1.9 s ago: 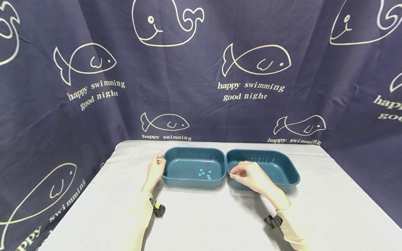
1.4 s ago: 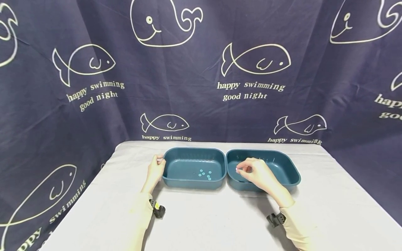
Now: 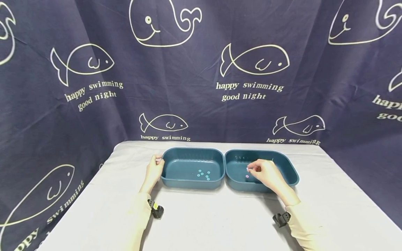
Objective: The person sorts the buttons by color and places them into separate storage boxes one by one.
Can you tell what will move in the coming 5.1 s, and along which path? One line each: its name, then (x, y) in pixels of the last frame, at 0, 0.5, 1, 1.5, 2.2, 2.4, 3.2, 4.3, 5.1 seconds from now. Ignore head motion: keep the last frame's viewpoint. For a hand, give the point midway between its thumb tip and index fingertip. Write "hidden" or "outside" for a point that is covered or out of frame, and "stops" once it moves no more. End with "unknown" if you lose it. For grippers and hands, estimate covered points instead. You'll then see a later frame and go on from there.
small pink button: (248, 169) (252, 171) (255, 172) (255, 173) (254, 180) stops
right hand: (252, 170) (256, 171) (258, 173) (258, 172) (260, 172) (258, 171) (243, 177) (225, 192) (217, 202)

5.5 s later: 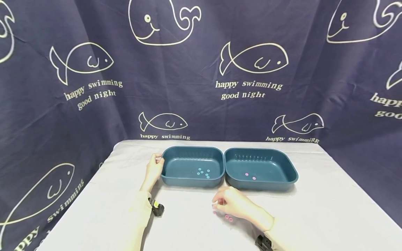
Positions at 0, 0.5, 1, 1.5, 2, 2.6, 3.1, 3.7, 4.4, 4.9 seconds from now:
small pink button: hidden (216, 218) (216, 218) (216, 218) (213, 209) (216, 196) (219, 187) (224, 179) (231, 172) (237, 170)
right hand: (217, 206) (218, 215) (218, 216) (219, 216) (217, 208) (220, 197) (224, 189) (229, 179) (236, 173) (241, 170)

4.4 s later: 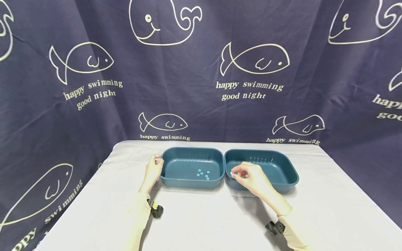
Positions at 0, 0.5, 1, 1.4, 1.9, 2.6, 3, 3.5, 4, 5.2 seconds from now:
small pink button: (232, 174) (238, 171) (243, 169) (249, 168) (253, 169) (257, 171) (259, 176) stops
right hand: (236, 175) (241, 171) (247, 169) (253, 169) (257, 170) (262, 171) (264, 171) (264, 170) (260, 170) (241, 183)

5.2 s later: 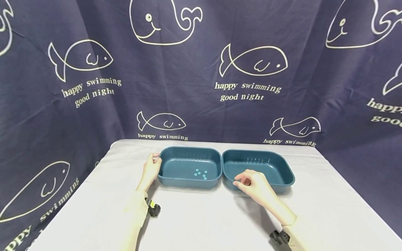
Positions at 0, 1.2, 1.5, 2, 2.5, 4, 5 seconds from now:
small pink button: hidden hidden hidden (224, 218) (223, 220) (221, 214) (221, 201)
right hand: (239, 183) (227, 202) (227, 207) (228, 217) (228, 220) (224, 218) (225, 202)

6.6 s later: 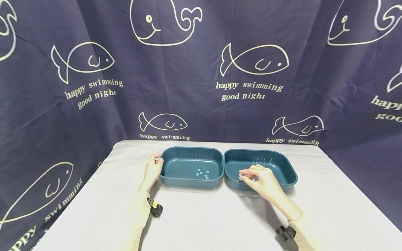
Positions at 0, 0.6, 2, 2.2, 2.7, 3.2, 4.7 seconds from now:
small pink button: (240, 175) (247, 170) (252, 169) (252, 169) (252, 169) (250, 177) (250, 177)
right hand: (244, 177) (251, 172) (256, 169) (256, 169) (257, 170) (257, 169) (234, 186)

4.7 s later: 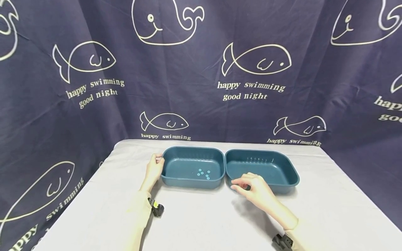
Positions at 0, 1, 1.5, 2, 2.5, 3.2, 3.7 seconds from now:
right hand: (236, 187) (230, 201) (231, 209) (234, 224) (235, 225) (234, 224) (231, 221)

